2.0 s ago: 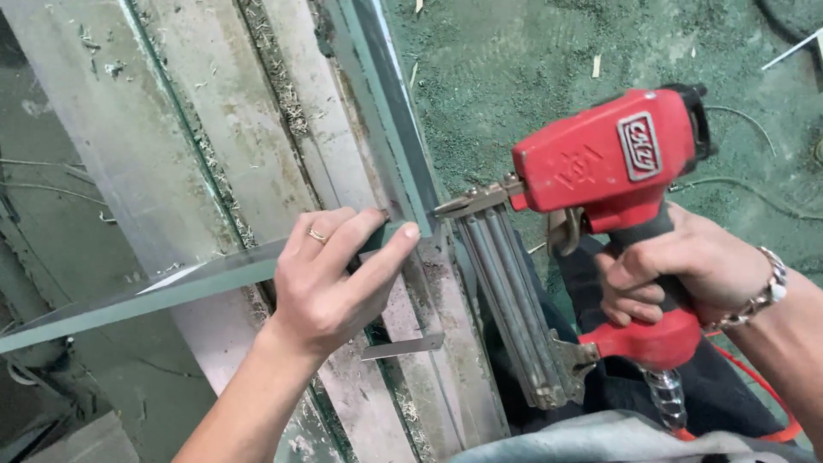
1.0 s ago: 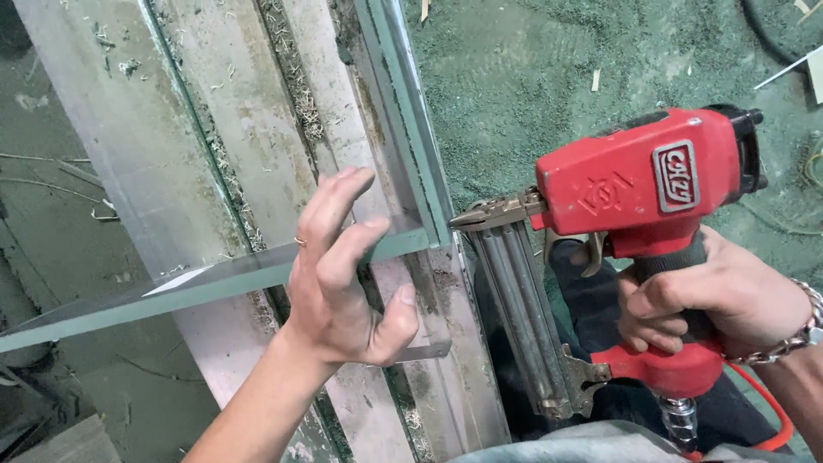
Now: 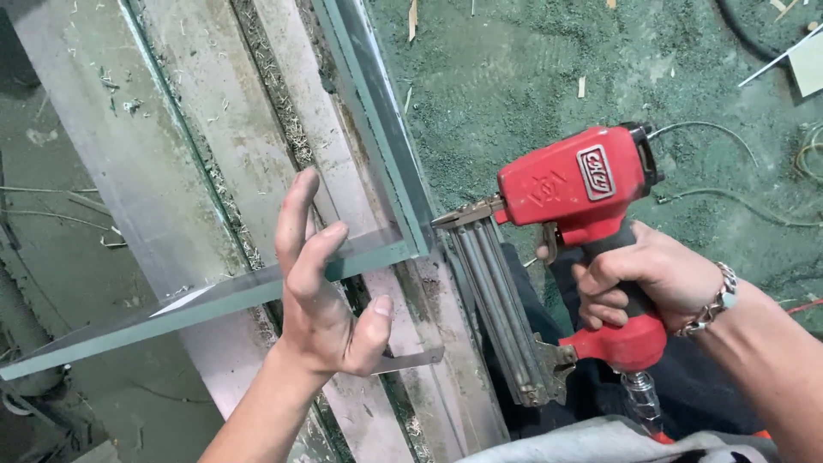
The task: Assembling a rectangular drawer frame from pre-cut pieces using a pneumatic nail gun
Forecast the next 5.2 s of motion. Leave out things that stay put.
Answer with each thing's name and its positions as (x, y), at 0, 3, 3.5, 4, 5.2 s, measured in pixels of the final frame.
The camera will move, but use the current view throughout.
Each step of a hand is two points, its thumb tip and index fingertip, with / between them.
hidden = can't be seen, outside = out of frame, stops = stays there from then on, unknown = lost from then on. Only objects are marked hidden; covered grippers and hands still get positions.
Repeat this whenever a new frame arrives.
red pneumatic nail gun: (579, 229) outside outside outside outside
three-sided dark drawer frame with green edges: (379, 135) outside outside outside hidden
left hand: (383, 297)/(344, 233) outside (408, 462)/outside (213, 272)/(253, 327) outside
right hand: (585, 290)/(545, 263) outside outside outside unknown

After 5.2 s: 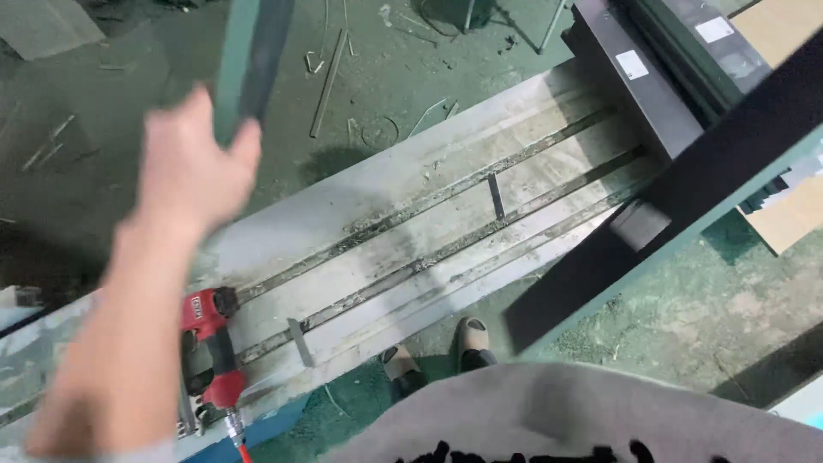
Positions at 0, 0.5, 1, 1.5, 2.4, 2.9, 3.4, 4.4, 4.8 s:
three-sided dark drawer frame with green edges: (656, 212) (312, 187) (369, 118) (383, 109) (306, 203) (302, 199) (301, 195) (339, 75) (347, 61)
dark grey panel with white label: (637, 71) (637, 71) (637, 71) (637, 71) (637, 71) (637, 71) (637, 71) (637, 77) (525, 75)
left hand: (255, 124)/(224, 133) (369, 314)/(364, 318) (370, 334)/(345, 338) (364, 334)/(336, 332) (366, 265)/(334, 263) (358, 268)/(337, 261) (366, 259)/(333, 257) (374, 237)/(326, 234) (536, 152)/(494, 132)

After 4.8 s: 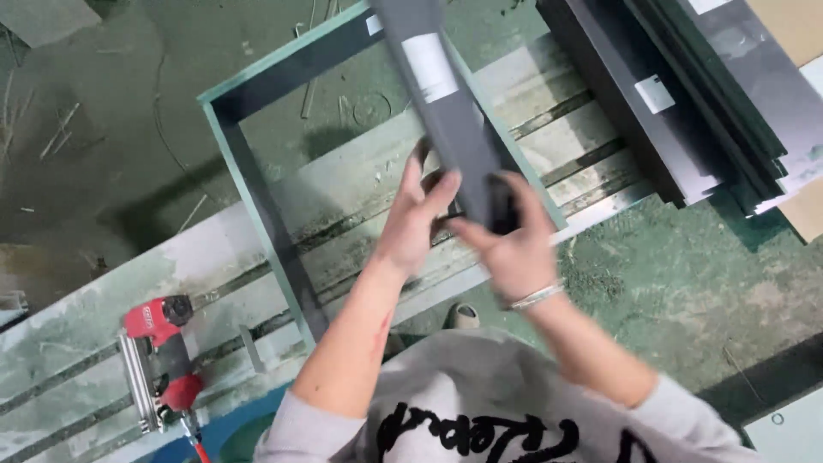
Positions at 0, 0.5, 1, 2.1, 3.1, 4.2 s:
dark grey panel with white label: (440, 96) (358, 211) (345, 275) (450, 342) (561, 338) (515, 330)
left hand: (438, 196)/(412, 160) (302, 288)/(322, 266) (245, 354)/(284, 330) (460, 379)/(459, 356) (512, 381)/(530, 358) (490, 377)/(487, 351)
right hand: (449, 231)/(503, 177) (394, 138)/(451, 58) (407, 251)/(425, 184) (650, 336)/(652, 329) (651, 337)/(609, 301) (595, 346)/(574, 308)

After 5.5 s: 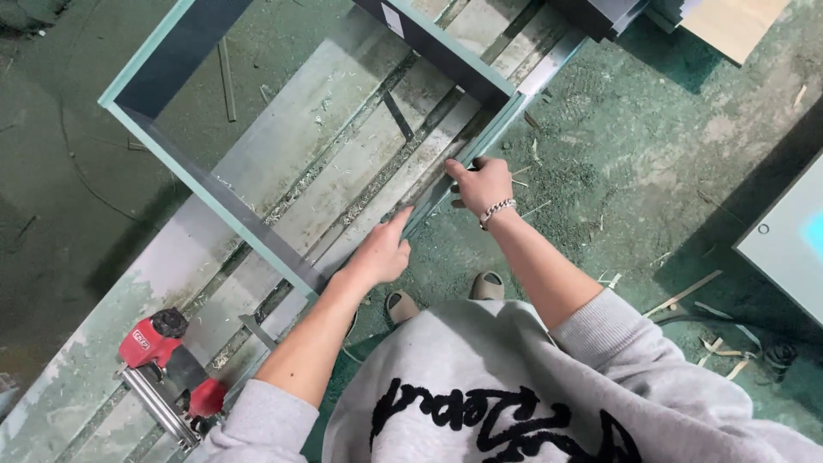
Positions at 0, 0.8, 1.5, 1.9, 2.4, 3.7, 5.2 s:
red pneumatic nail gun: (165, 360) (165, 360) (165, 360) (165, 360) (160, 363) (602, 182) (566, 156)
three-sided dark drawer frame with green edges: (174, 45) (174, 45) (174, 45) (174, 45) (174, 45) outside (440, 30)
dark grey panel with white label: (431, 195) (434, 201) (430, 196) (427, 200) (432, 196) (432, 196) (457, 182)
left hand: (404, 250)/(410, 211) (346, 313)/(302, 313) (345, 303)/(349, 315) (343, 305)/(340, 302) (198, 364)/(150, 373) (509, 77)/(515, 72) (507, 96)/(513, 101)
right hand: (443, 164)/(466, 170) (495, 108)/(515, 87) (490, 106)/(510, 89) (493, 106)/(506, 101) (521, 104)/(545, 92) (595, 217)/(572, 198) (548, 192)/(523, 186)

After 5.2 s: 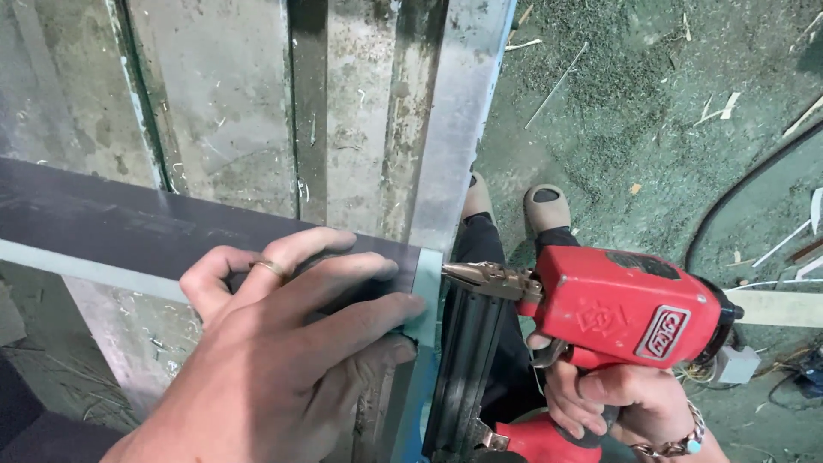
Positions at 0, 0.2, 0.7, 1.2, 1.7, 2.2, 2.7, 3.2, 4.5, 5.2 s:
red pneumatic nail gun: (604, 341) (607, 343) (602, 344) (592, 345) (598, 364) (627, 446) (625, 445) (595, 382) outside outside
three-sided dark drawer frame with green edges: (141, 238) (140, 240) (143, 257) (138, 276) (88, 293) (43, 317) (6, 340) outside outside (198, 415)
dark grey panel with white label: (414, 373) (413, 377) (404, 371) (395, 376) (392, 379) (392, 390) (389, 389) outside stops
left hand: (388, 344)/(412, 316) (392, 348)/(415, 316) (388, 338)/(418, 320) (403, 346)/(417, 310) (395, 339)/(413, 299) (386, 331)/(408, 309) (375, 337)/(402, 284) (373, 366)/(322, 138) outside outside
right hand: (588, 386)/(530, 349) (590, 387)/(532, 355) (587, 389)/(530, 347) (579, 382)/(524, 339) (582, 396)/(525, 346) outside/(527, 401) outside/(525, 397) (574, 409)/(513, 355) outside outside

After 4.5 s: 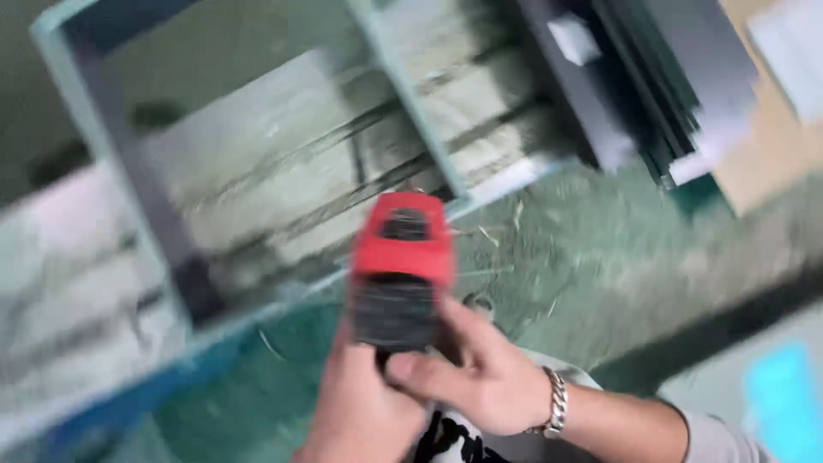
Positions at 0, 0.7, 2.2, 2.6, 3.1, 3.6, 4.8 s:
red pneumatic nail gun: (401, 270) (250, 358) (336, 313) (334, 313) (331, 314) (329, 314) (317, 327)
three-sided dark drawer frame with green edges: (129, 180) (219, 128) (222, 192) (222, 195) (233, 195) (230, 197) (291, 143)
dark grey panel with white label: (309, 286) (309, 286) (309, 243) (306, 243) (316, 240) (316, 241) (335, 238)
left hand: (429, 363)/(380, 273) (280, 358)/(282, 373) (355, 314)/(354, 299) (354, 316)/(353, 296) (348, 315)/(347, 295) (353, 318)/(349, 321) (339, 327)/(342, 300)
right hand: (401, 363)/(386, 327) (281, 205)/(267, 203) (290, 207)/(287, 215) (286, 210)/(281, 217) (293, 209)/(284, 215) (287, 211)/(277, 218) (328, 149)/(312, 170)

